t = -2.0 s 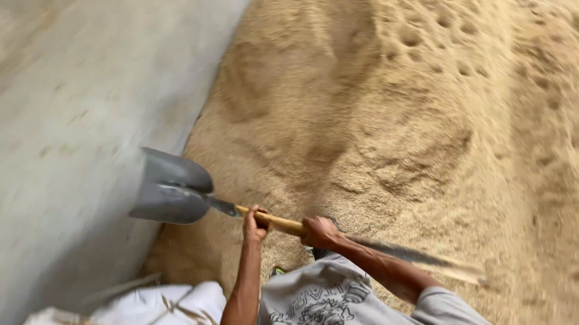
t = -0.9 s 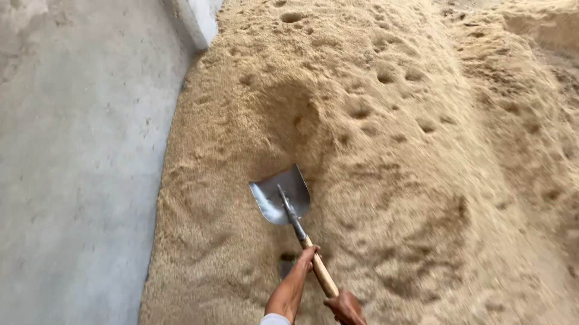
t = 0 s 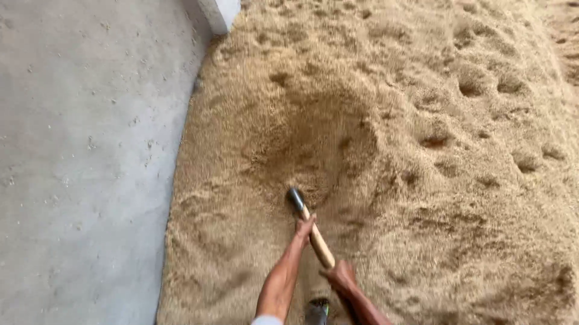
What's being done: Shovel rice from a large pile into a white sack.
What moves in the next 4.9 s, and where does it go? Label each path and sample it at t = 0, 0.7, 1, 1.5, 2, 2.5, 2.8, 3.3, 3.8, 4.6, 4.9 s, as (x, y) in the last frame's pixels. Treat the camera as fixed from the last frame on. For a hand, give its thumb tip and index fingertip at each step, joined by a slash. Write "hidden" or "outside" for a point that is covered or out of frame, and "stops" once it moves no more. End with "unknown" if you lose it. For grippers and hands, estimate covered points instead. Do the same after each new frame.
metal shovel with wooden handle: (315, 239) (328, 266) (343, 290) outside outside outside outside outside outside outside outside
left hand: (316, 212)/(315, 217) (328, 235)/(326, 240) (336, 256)/(335, 259) outside outside outside outside outside outside outside outside
right hand: (319, 273)/(330, 273) (340, 307)/(353, 295) outside outside outside outside outside outside outside outside outside

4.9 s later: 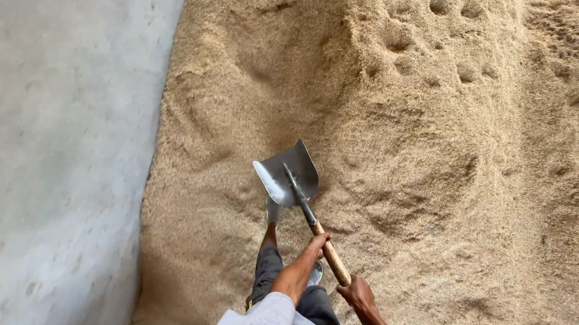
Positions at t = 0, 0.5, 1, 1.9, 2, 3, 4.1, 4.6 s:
metal shovel with wooden handle: (330, 254) (293, 164) (295, 162) (313, 189) (313, 193) (239, 299) outside outside
left hand: (334, 230)/(333, 233) (296, 153)/(294, 155) (293, 146)/(294, 148) (306, 167)/(305, 170) (306, 173)/(305, 176) (217, 290)/(222, 289) outside outside
right hand: (339, 285)/(348, 281) (301, 180)/(309, 179) (304, 181)/(313, 177) (331, 214)/(337, 205) (335, 220)/(340, 211) (279, 308)/(280, 287) outside outside

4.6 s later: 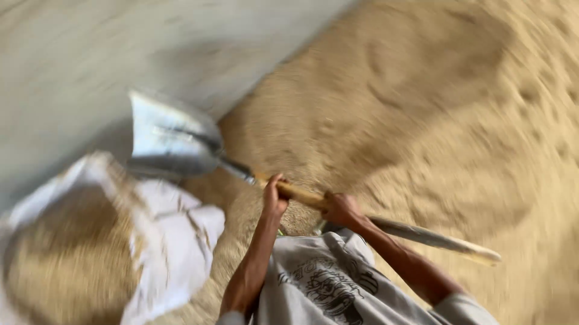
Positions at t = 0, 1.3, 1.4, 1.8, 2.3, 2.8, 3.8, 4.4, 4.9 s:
metal shovel with wooden handle: (295, 193) (402, 219) (420, 202) (457, 162) (455, 167) (436, 192) (375, 170) (307, 130) (188, 103)
left hand: (280, 173)/(280, 174) (416, 216)/(413, 216) (430, 202)/(427, 201) (469, 161)/(464, 161) (468, 165)/(467, 164) (453, 185)/(452, 183) (365, 153)/(362, 155) (286, 117)/(284, 122) (163, 92)/(169, 95)
right hand: (323, 212)/(328, 203) (385, 228)/(386, 233) (406, 208)/(403, 213) (446, 163)/(441, 170) (442, 171)/(439, 178) (423, 206)/(423, 214) (392, 195)/(397, 198) (338, 146)/(343, 146) (224, 103)/(228, 94)

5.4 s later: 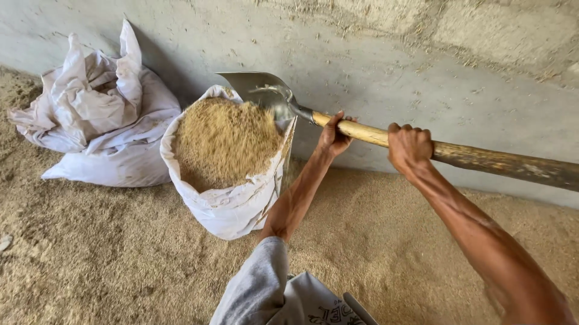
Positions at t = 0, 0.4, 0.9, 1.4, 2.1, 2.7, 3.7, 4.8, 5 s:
metal shovel with wooden handle: (358, 131) (437, 114) outside (477, 170) (541, 127) (381, 167) (283, 156) stops
open white sack of rice: (226, 161) (226, 161) (226, 161) (226, 161) (226, 161) (226, 161) (228, 185) (212, 251) (221, 200)
left hand: (343, 112)/(346, 117) (393, 102)/(400, 108) (450, 125)/(467, 136) (354, 188)/(360, 192) (396, 178)/(390, 158) (378, 142)/(361, 124) (179, 206)/(171, 207) (141, 309)/(147, 306) (137, 306)/(145, 304)
right hand: (409, 141)/(406, 134) (477, 139)/(473, 126) (570, 147)/(561, 130) (391, 188)/(395, 185) (336, 225)/(341, 217) (344, 165)/(349, 164) (269, 230)/(271, 237) (295, 252)/(291, 265) (308, 215)/(302, 227)

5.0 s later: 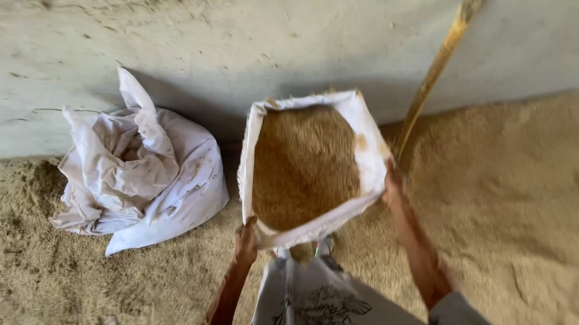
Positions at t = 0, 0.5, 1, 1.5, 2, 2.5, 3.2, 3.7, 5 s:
open white sack of rice: (309, 169) (314, 170) (332, 165) (317, 179) (319, 184) (320, 182) (300, 177) (287, 176) (293, 172)
left hand: (262, 268)/(265, 266) (254, 212)/(241, 214) (286, 198)/(293, 204) (271, 207)/(267, 217) (263, 211)/(259, 219) (250, 215)/(247, 220) (246, 163)/(228, 159) (217, 146)/(206, 139) (226, 209)/(203, 206)
right hand: (392, 167)/(384, 179) (395, 181)/(397, 185) (380, 206)/(375, 202) (396, 208)/(387, 200) (428, 208)/(418, 200) (392, 208)/(390, 203) (366, 206)/(371, 200) (365, 190)/(369, 199) (371, 160)/(371, 171)

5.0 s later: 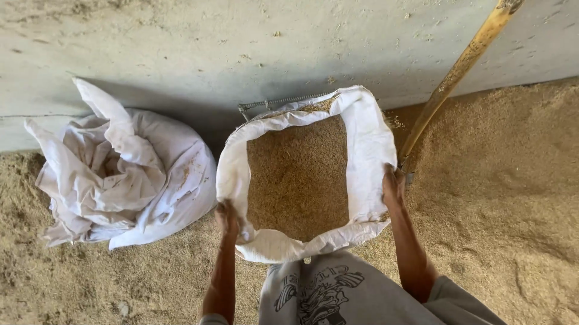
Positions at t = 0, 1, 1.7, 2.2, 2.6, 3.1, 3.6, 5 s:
metal shovel with wooden handle: (434, 104) (434, 104) (434, 104) (434, 104) (434, 104) (434, 104) (434, 104) (401, 316)
open white sack of rice: (303, 176) (305, 266) (302, 208) (278, 207) (281, 218) (290, 251) stops
left hand: (235, 214)/(212, 211) (222, 297)/(220, 295) (230, 214)/(207, 189) (212, 165)/(206, 157) (276, 276)/(279, 253) (288, 290)/(284, 263) (295, 260)/(292, 253) (407, 310)/(423, 305)
right hand: (387, 164)/(386, 175) (409, 285)/(415, 281) (396, 202)/(417, 190) (339, 152)/(347, 151) (321, 271)/(322, 244) (339, 258)/(340, 237) (391, 135)/(408, 127) (406, 310)/(425, 307)

